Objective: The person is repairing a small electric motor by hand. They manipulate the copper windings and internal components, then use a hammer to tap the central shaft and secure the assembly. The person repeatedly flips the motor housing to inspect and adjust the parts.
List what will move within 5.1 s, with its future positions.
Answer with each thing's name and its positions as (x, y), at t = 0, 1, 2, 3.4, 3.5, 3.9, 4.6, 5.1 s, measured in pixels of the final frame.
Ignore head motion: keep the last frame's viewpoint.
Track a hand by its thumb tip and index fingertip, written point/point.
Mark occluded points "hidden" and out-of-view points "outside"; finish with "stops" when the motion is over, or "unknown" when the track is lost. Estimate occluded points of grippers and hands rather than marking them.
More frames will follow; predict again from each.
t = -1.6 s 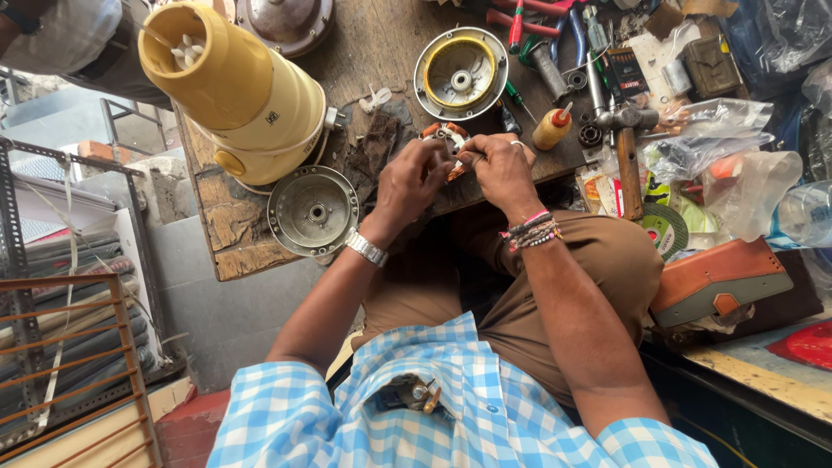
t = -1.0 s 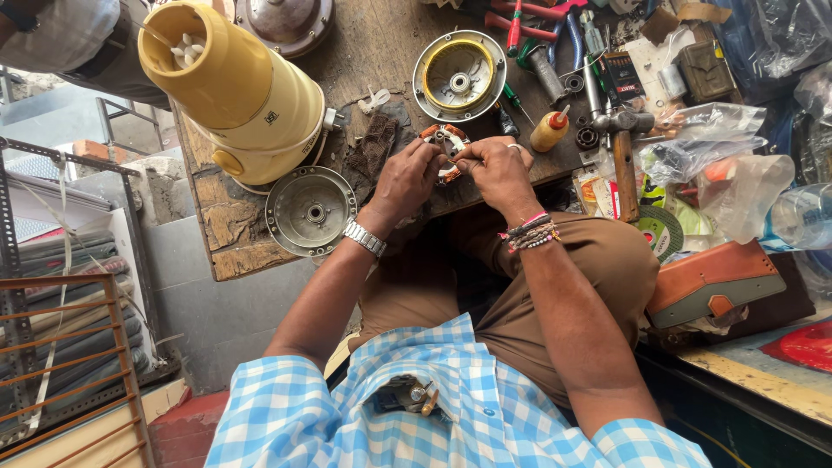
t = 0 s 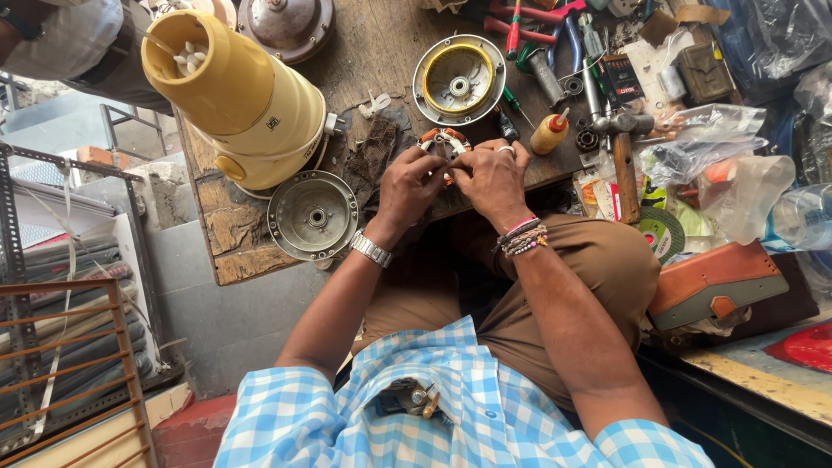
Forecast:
left hand: (445, 174)/(442, 163) (458, 192)/(419, 131) (458, 197)/(422, 132) (452, 191)/(423, 131) (452, 191)/(420, 130) (451, 191)/(420, 130) (445, 198)/(431, 130) (441, 198)/(432, 131)
right hand: (452, 174)/(456, 169) (454, 158)/(457, 156) (457, 171)/(462, 165) (450, 160)/(452, 157) (453, 167)/(457, 163) (447, 163)/(451, 160) (440, 159)/(445, 149) (442, 158)/(443, 148)

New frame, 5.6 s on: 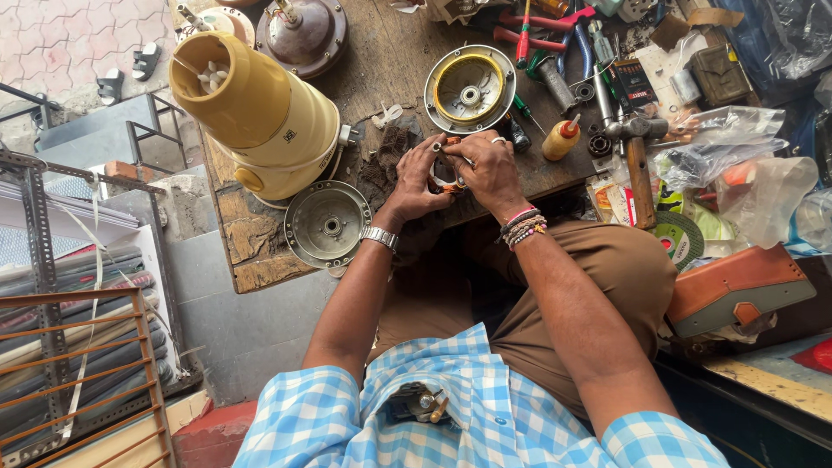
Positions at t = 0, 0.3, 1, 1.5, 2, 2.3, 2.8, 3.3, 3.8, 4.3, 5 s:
left hand: (450, 202)/(443, 137) (447, 203)/(444, 137) (448, 202)/(441, 137) (443, 166)/(415, 122) (441, 164)/(432, 133) (438, 156)/(430, 138) (445, 157)/(438, 137) (449, 155)/(443, 135) (447, 154)/(441, 134) (442, 159)/(437, 137) (432, 159)/(428, 139)
right hand: (449, 158)/(447, 150) (447, 160)/(445, 151) (464, 137)/(467, 148) (502, 146)/(495, 136) (458, 153)/(466, 146) (513, 131)/(519, 87) (450, 160)/(457, 162) (449, 156)/(454, 159) (450, 162)/(454, 162) (469, 156)/(464, 146) (517, 115)/(517, 105)

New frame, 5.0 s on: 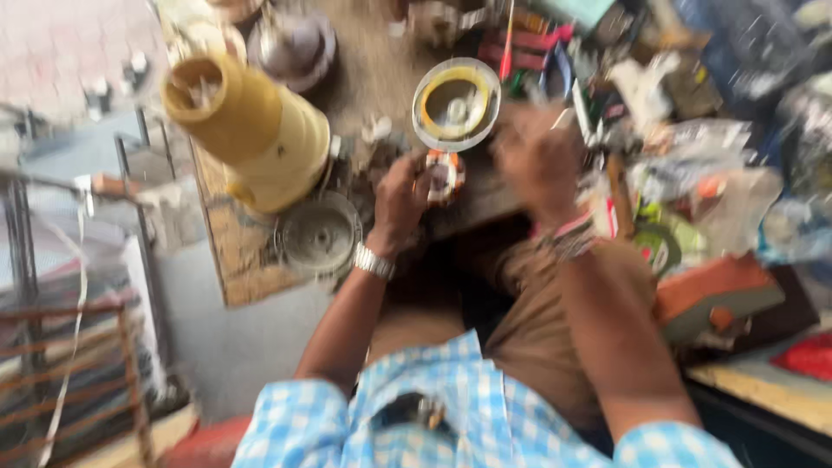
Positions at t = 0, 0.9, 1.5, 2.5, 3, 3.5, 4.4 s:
copper-wound motor stator with shaft: (442, 177) (445, 173) (450, 182) (458, 180) (461, 183) (455, 186) (452, 183)
left hand: (427, 174)/(424, 155) (435, 168)/(434, 151) (448, 158)/(438, 155) (454, 167)/(451, 154) (465, 171)/(463, 160) (458, 160)/(458, 150) (420, 152)/(425, 146)
right hand: (508, 134)/(508, 125) (443, 191)/(450, 176) (457, 188)/(459, 181) (467, 181)/(463, 169) (464, 181)/(462, 174) (459, 181)/(464, 170) (476, 148)/(474, 148)

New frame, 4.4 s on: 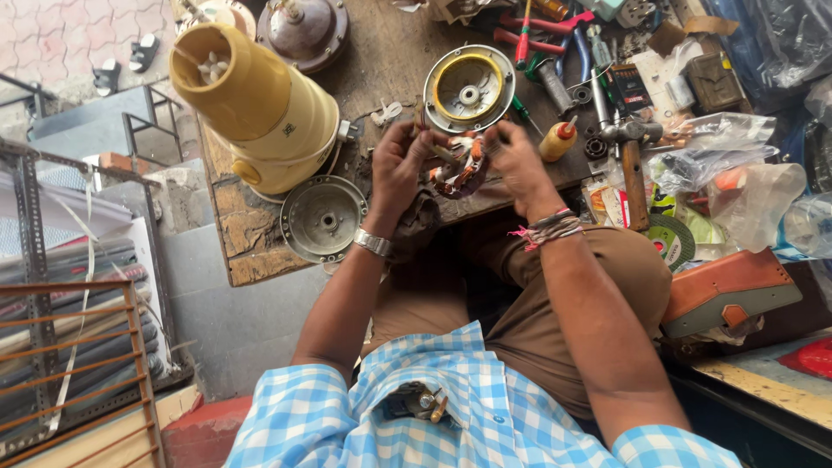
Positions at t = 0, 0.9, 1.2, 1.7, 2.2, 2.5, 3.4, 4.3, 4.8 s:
copper-wound motor stator with shaft: (459, 166) (484, 187) (474, 198) (473, 193) (505, 171) (504, 172) (508, 172) (521, 173) (547, 174)
peach motor cover with grey interior: (324, 218) (324, 218) (324, 218) (325, 220) (417, 117) (441, 109) (466, 118) (515, 140) (545, 138)
dark brown rag: (413, 214) (413, 214) (413, 214) (413, 214) (413, 214) (413, 214) (413, 214) (406, 178) (407, 196)
left hand: (427, 134)/(432, 128) (411, 117)/(428, 121) (366, 132)/(387, 131) (300, 243)/(302, 248) (398, 162)/(393, 162) (422, 154)/(412, 158) (431, 166)/(427, 156) (434, 218)/(435, 154) (373, 155)/(388, 150)
right hand: (485, 130)/(482, 130) (485, 186)/(502, 139) (490, 189)/(477, 152) (481, 201)/(484, 148) (467, 202)/(531, 124) (470, 199)/(526, 127) (493, 180)/(526, 138) (581, 144)/(512, 126) (606, 155)/(547, 125)

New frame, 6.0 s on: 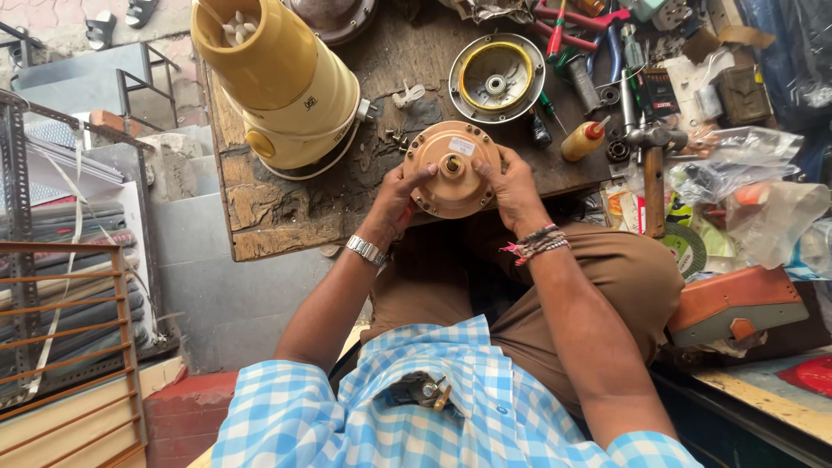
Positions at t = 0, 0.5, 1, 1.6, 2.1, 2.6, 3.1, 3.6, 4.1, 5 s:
peach motor cover with grey interior: (452, 169) (459, 162) (459, 151) (457, 153) (451, 161) stops
wooden-handled hammer: hidden hidden hidden (654, 160) (669, 126) (481, 186) (487, 181) (501, 130) (477, 153) (484, 128)
left hand: (431, 168)/(434, 162) (434, 160)/(430, 151) (433, 149)/(430, 141) (434, 154)/(415, 132) (433, 157)/(419, 138) (434, 161)/(420, 141) (434, 162)/(420, 141) (434, 160)/(402, 142) (433, 162)/(406, 141) (433, 159)/(408, 138)
right hand: (477, 159)/(480, 145) (473, 150)/(483, 136) (467, 152)/(482, 130) (643, 198)/(681, 172) (649, 179)/(682, 154) (486, 220)/(497, 181) (494, 222)/(507, 183) (506, 176)/(521, 131) (487, 190)/(490, 146) (490, 180)/(499, 137)

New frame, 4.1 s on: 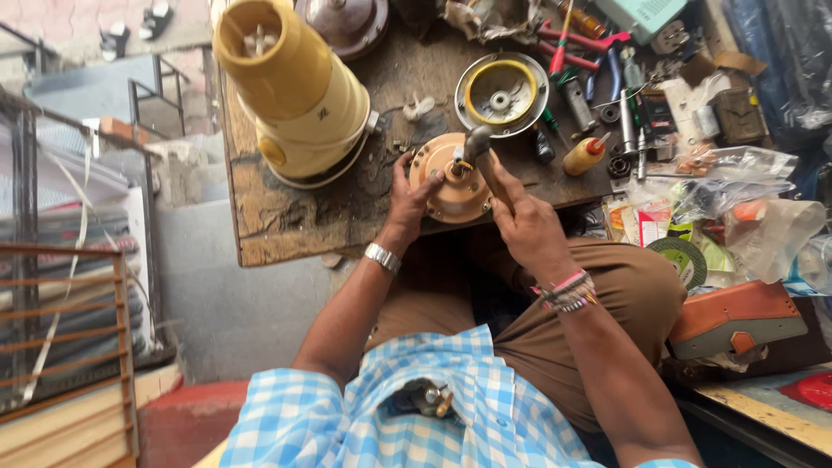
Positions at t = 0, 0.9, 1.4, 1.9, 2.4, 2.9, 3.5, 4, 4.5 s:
peach motor cover with grey interior: (452, 177) (455, 175) (453, 176) (455, 176) (471, 161) stops
wooden-handled hammer: (486, 166) (495, 143) (491, 156) (544, 183) (707, 209) (667, 203) stops
left hand: (440, 175)/(412, 153) (439, 171)/(415, 150) (440, 173)/(415, 151) (436, 171)/(414, 153) (431, 166)/(410, 153) (416, 180)/(388, 157) (411, 183)/(389, 161) (424, 194)/(392, 166) (441, 356)/(381, 309)
right hand: (494, 202)/(498, 160) (498, 193)/(508, 151) (499, 194)/(505, 152) (547, 220)/(560, 182) (714, 233)/(721, 222) (568, 229)/(562, 219) (480, 318)/(481, 319) (461, 300)/(462, 295) (464, 397)/(465, 390)

